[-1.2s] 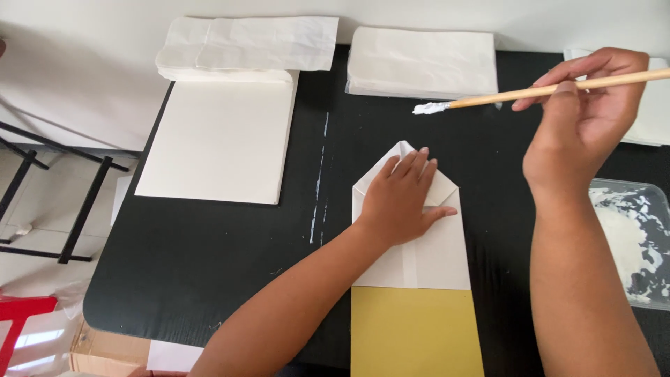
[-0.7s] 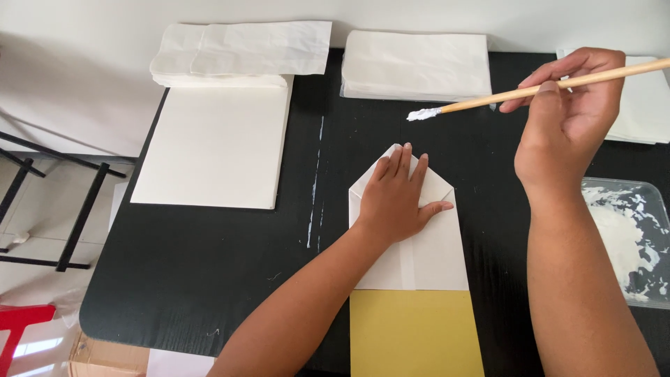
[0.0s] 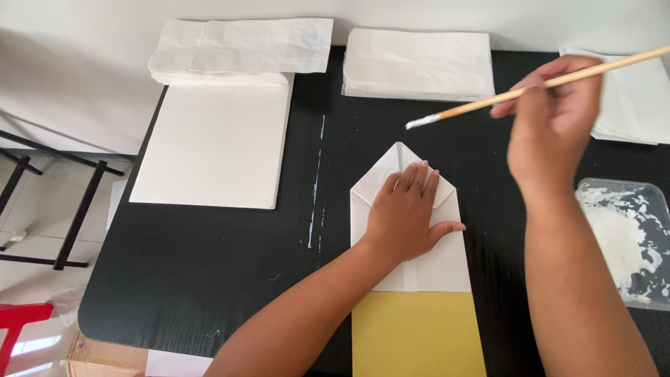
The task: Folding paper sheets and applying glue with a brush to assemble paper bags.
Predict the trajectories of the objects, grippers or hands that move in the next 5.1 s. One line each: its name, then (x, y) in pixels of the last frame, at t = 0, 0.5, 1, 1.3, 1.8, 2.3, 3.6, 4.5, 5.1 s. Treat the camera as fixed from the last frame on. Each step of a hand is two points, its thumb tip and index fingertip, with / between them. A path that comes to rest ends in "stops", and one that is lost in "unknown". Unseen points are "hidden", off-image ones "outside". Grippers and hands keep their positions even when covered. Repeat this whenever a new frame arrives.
long wooden glue brush: (542, 87) (518, 91) (512, 95) (525, 90) (523, 90) (506, 100) (492, 109) (517, 99) (531, 98)
left hand: (462, 225)/(433, 171) (464, 223)/(434, 171) (463, 222)/(435, 171) (463, 223)/(437, 169) (464, 224)/(436, 170) (463, 224)/(436, 170) (463, 224)/(435, 176) (462, 222)/(434, 170) (446, 204)/(419, 172)
right hand: (535, 80)/(547, 73) (491, 89)/(500, 91) (487, 92)/(496, 94) (496, 89)/(505, 91) (489, 91)/(497, 91) (469, 102)/(481, 97) (454, 119)/(459, 106) (482, 103)/(490, 94) (508, 98)/(519, 85)

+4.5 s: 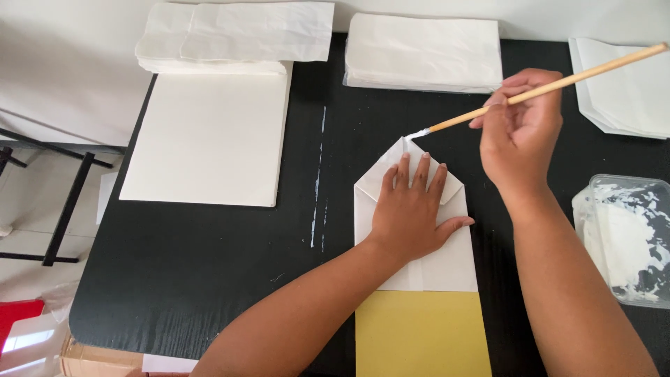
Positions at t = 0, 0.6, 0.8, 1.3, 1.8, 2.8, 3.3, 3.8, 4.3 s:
long wooden glue brush: (536, 92) (553, 92) (556, 89) (547, 95) (557, 93) (558, 92) (566, 94) (551, 88) (549, 90)
left hand: (469, 220)/(440, 165) (454, 201)/(425, 167) (436, 195)/(414, 164) stops
right hand: (497, 96)/(508, 87) (527, 92)/(541, 77) (525, 94)/(539, 78) (512, 105)/(519, 92) (526, 100)/(533, 86) (518, 104)/(525, 90) (540, 97)/(543, 86) (521, 84)/(535, 87) (519, 89)/(531, 84)

